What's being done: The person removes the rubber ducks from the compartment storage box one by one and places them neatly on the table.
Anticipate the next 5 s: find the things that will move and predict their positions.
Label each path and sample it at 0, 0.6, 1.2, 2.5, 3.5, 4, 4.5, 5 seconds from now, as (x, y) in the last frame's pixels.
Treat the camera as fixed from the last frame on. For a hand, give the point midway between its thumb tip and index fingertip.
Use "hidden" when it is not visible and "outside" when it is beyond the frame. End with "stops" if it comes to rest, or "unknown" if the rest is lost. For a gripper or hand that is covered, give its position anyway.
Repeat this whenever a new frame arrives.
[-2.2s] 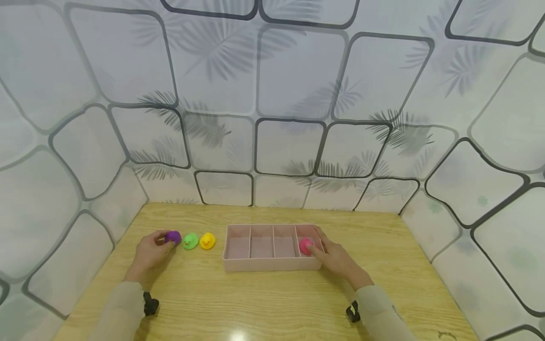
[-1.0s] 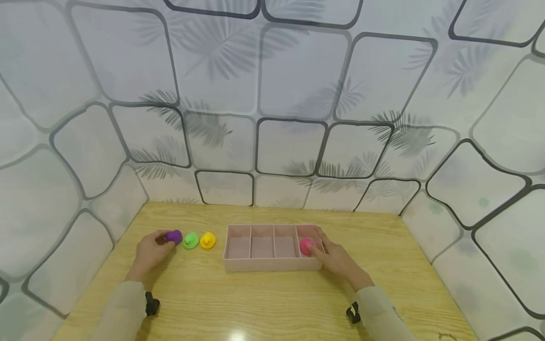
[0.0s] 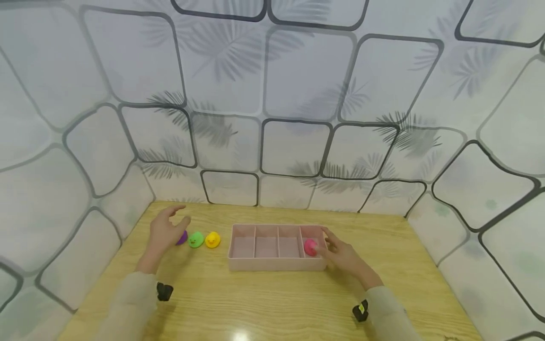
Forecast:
left hand: (187, 211) (232, 210) (264, 221) (302, 235) (314, 245) stops

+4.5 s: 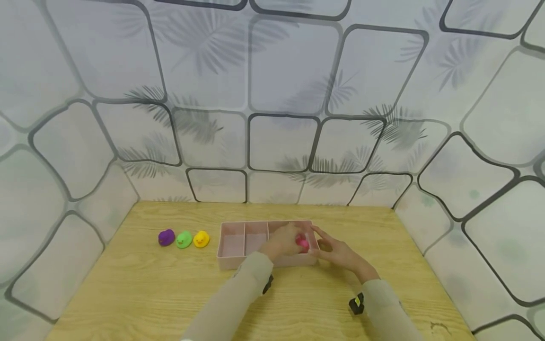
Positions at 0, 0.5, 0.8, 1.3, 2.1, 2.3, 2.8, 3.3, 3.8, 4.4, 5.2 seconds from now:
pink rubber duck: (302, 243) (302, 244) (302, 242) (301, 238) (299, 232) (298, 231) (285, 222) (268, 214) (248, 210) (231, 210) (203, 210)
left hand: (305, 244) (304, 244) (303, 243) (304, 237) (301, 233) (300, 232) (289, 225) (272, 215) (254, 212) (236, 211) (208, 210)

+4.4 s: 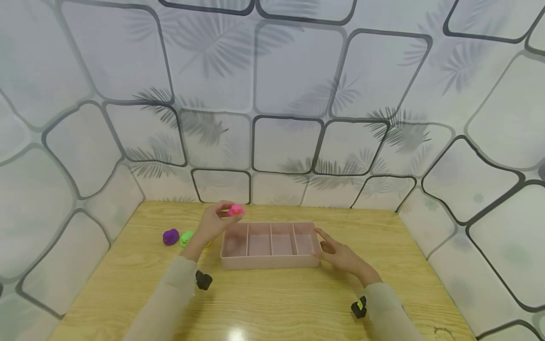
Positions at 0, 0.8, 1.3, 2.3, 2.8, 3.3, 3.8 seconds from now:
pink rubber duck: (235, 210) (207, 210) (191, 210) (164, 216) (158, 222) (153, 229) (154, 233)
left hand: (239, 212) (212, 210) (195, 210) (167, 213) (161, 221) (155, 229) (155, 234)

